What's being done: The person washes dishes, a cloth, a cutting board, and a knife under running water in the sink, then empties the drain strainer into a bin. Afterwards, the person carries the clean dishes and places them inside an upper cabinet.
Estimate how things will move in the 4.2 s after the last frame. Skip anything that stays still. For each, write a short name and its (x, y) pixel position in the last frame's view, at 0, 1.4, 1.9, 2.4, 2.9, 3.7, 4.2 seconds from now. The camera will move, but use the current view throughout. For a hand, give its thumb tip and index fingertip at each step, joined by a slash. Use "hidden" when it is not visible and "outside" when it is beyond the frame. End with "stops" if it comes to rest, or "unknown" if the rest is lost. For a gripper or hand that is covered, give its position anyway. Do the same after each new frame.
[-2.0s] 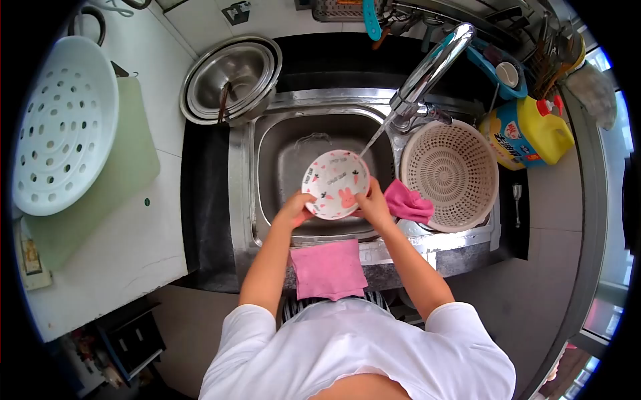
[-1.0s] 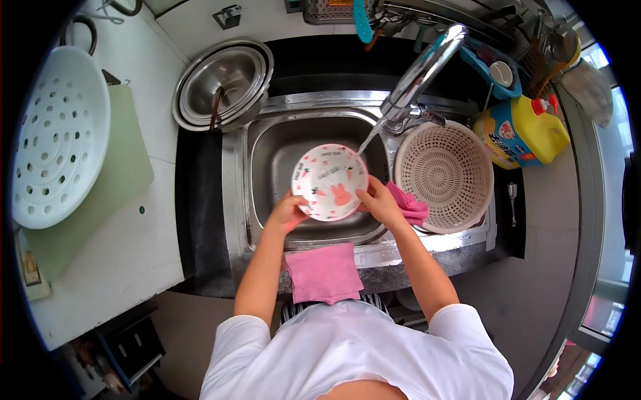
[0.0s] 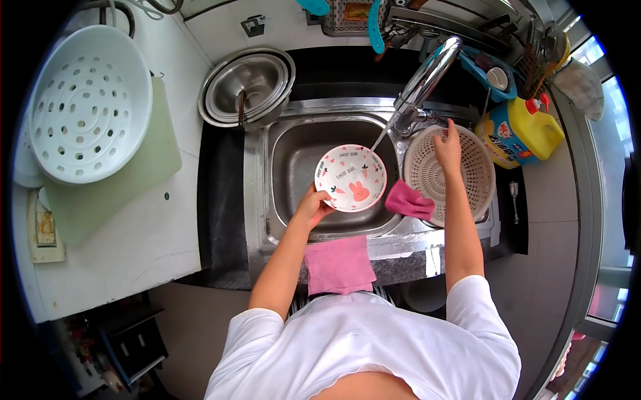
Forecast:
white bowl with pink rabbit pattern: (351, 178) (331, 183) (351, 187) (359, 180) (347, 178) (342, 175) (360, 178)
pair of brown wooden chopsticks: (241, 109) (340, 169) (352, 164) (358, 163) (448, 144) (441, 121) (442, 120)
left hand: (329, 198)/(328, 181) (316, 200)/(310, 181) (334, 204)/(332, 185) (341, 198)/(338, 179) (326, 197)/(324, 175) (325, 196)/(316, 172) (339, 193)/(345, 187)
right hand: (437, 135)/(450, 119) (367, 184)/(364, 176) (364, 141)/(362, 142) (373, 139)/(365, 141) (476, 113)/(467, 114) (447, 126)/(451, 121) (449, 124)/(451, 120)

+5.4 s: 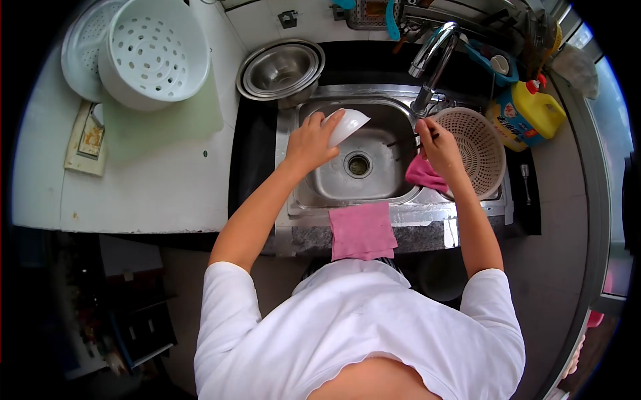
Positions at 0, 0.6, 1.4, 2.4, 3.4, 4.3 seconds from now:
white bowl with pink rabbit pattern: (345, 126) (323, 139) (265, 170) stops
pair of brown wooden chopsticks: (427, 139) (392, 146) (286, 178) (284, 183) stops
pink dishcloth: (424, 175) (424, 175) (424, 175) (410, 147) (377, 145) (364, 152)
left hand: (333, 146)/(341, 112) (314, 153)/(308, 121) (252, 190)/(251, 182) (359, 168)/(359, 161) (365, 128)/(378, 128) (357, 140)/(366, 144)
right hand: (420, 124)/(419, 131) (388, 134)/(391, 137) (302, 193)/(292, 188) (413, 146)/(416, 141) (448, 104)/(446, 96) (373, 146)/(373, 146)

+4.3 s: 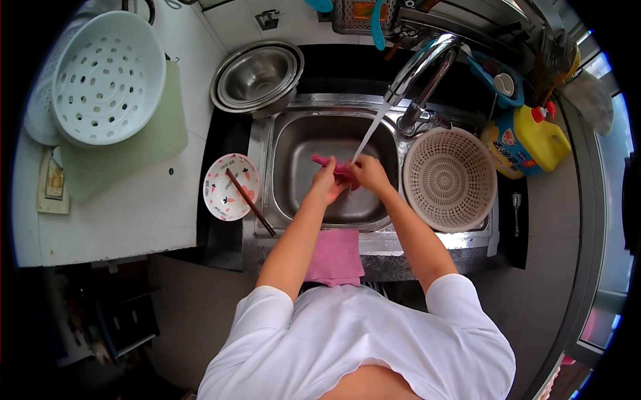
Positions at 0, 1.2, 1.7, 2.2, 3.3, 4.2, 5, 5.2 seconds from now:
left hand: (332, 159)/(342, 162) (336, 147)/(352, 149) (326, 163)/(341, 170) (338, 157)/(345, 161) (335, 156)/(350, 159) (337, 163)/(353, 170) (353, 169)/(353, 171) (360, 170)/(363, 170)
right hand: (348, 168)/(349, 166) (373, 149)/(372, 149) (338, 170)/(341, 165) (336, 159)/(340, 163) (328, 190)/(325, 182) (344, 160)/(347, 156) (437, 138)/(445, 127) (394, 156)/(393, 152)

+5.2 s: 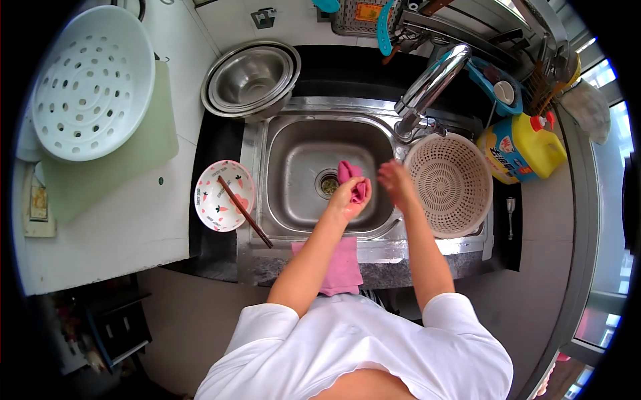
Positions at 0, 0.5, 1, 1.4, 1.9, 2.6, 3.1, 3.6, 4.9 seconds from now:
pink dishcloth: (353, 181) (367, 180) (367, 193) (361, 198) (352, 183) (344, 174) (357, 180) (370, 211) (376, 253)
left hand: (358, 177)/(361, 178) (373, 181)/(378, 183) (365, 203)/(358, 196) (367, 190)/(371, 199) (345, 178)/(348, 169) (338, 194)/(330, 175) (346, 186)/(347, 189) (346, 175)/(345, 167) (409, 225)/(416, 230)
right hand: (392, 163)/(390, 158) (361, 148)/(359, 146) (365, 170)/(365, 168) (372, 185)/(361, 169) (344, 192)/(346, 188) (344, 179)/(340, 177) (377, 172)/(364, 170) (377, 183)/(379, 193) (400, 185)/(407, 172)

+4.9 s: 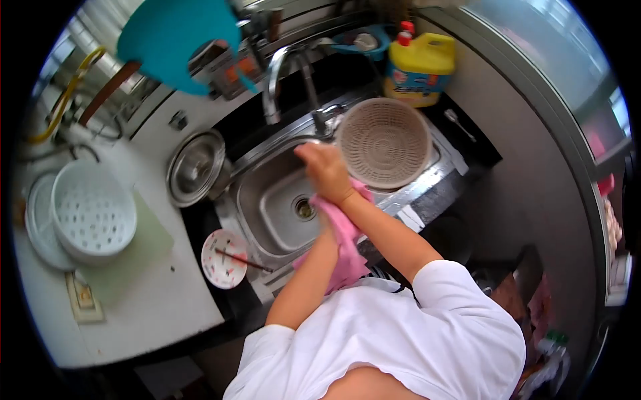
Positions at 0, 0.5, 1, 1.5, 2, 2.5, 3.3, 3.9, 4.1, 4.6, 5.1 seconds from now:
pink dishcloth: (343, 225) (400, 188) (384, 203) (376, 207) (470, 24) (436, 61) stops
wooden cutting board: hidden (499, 325) (499, 325) (499, 325) (499, 325) (499, 325) (497, 335) (471, 343) (467, 340) (449, 307) (365, 193)
cleaver with dark wooden handle: hidden (514, 342) (514, 342) (514, 342) (514, 342) (514, 342) (510, 344) (496, 362) (494, 363) (522, 337) (445, 136)
left hand: (340, 186)/(351, 186) (397, 178)/(395, 161) (412, 181)/(411, 157) (371, 147)/(373, 146) (346, 171)/(346, 161) (376, 232)/(380, 222) (476, 313)/(466, 308) (438, 319)/(431, 314) (435, 310)/(426, 308) (387, 276)/(382, 280) (290, 202)/(292, 209)
right hand: (309, 164)/(301, 152) (391, 176)/(383, 164) (381, 180)/(370, 173) (405, 202)/(385, 194) (453, 34)/(462, 27) (483, 173)/(492, 160) (493, 372)/(500, 371) (478, 383)/(479, 386) (472, 383)/(475, 384) (485, 364)/(490, 356) (430, 203)/(438, 197)

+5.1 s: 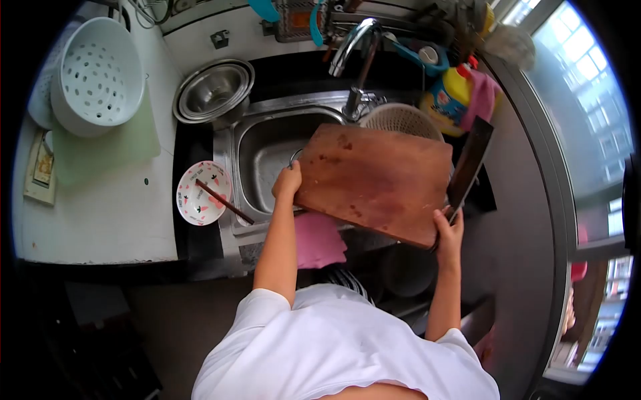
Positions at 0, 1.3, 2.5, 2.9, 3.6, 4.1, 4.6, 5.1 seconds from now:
wooden cutting board: (374, 183) (320, 167) stops
cleaver with dark wooden handle: (470, 163) (437, 142) (332, 129) (285, 153) (300, 146) (298, 152) (307, 140) (304, 143)
left hand: (296, 162)/(292, 171) (395, 107)/(386, 99) (306, 175)/(303, 163) (309, 154)/(308, 146) (274, 138)/(260, 137) (321, 137)/(302, 133) (295, 130)/(277, 130) (291, 140)/(271, 137)
right hand: (438, 214)/(445, 211) (421, 178)/(423, 179) (361, 159)/(367, 151) (321, 174)/(324, 163) (327, 161)/(335, 161) (324, 163)/(321, 177) (333, 153)/(326, 169) (329, 153)/(324, 170)

